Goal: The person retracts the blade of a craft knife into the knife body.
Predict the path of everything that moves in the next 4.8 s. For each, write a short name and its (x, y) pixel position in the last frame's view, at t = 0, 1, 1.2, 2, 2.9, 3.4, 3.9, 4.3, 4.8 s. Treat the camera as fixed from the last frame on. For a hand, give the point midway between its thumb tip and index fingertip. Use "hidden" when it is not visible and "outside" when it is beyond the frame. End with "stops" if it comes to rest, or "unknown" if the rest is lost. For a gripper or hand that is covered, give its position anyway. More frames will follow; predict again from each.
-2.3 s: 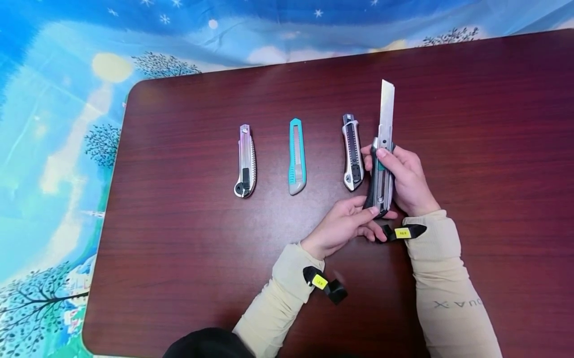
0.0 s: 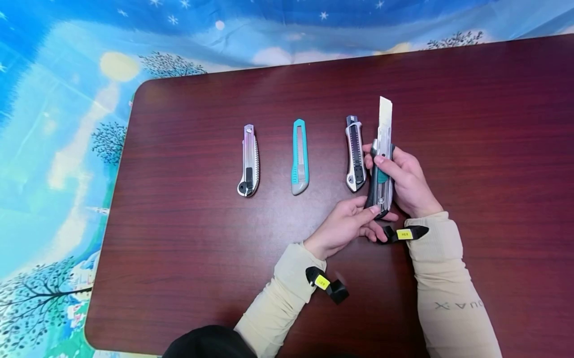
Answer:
left hand: (388, 208) (391, 203) (390, 203) (386, 204) (380, 201) stops
right hand: (373, 153) (375, 151) (373, 154) (373, 161) (370, 162) (367, 165) stops

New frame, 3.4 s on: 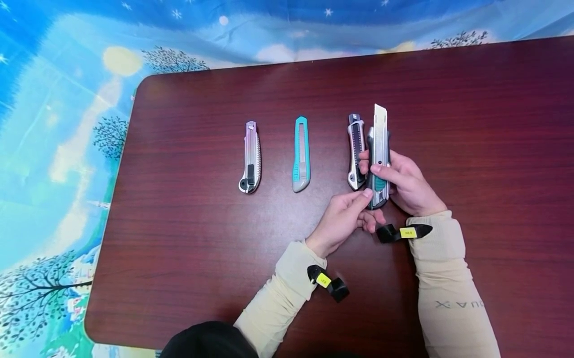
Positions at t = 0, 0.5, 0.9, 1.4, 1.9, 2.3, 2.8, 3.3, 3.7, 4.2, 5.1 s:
black and silver craft knife with green slider: (380, 159) (380, 159) (381, 160) (381, 160) (380, 158) (382, 159) (395, 153) (415, 150) (415, 155) (421, 158) (415, 156)
right hand: (370, 163) (370, 164) (369, 165) (371, 168) (370, 165) (379, 156) (401, 149) (421, 142) (423, 144) (429, 146) (427, 147)

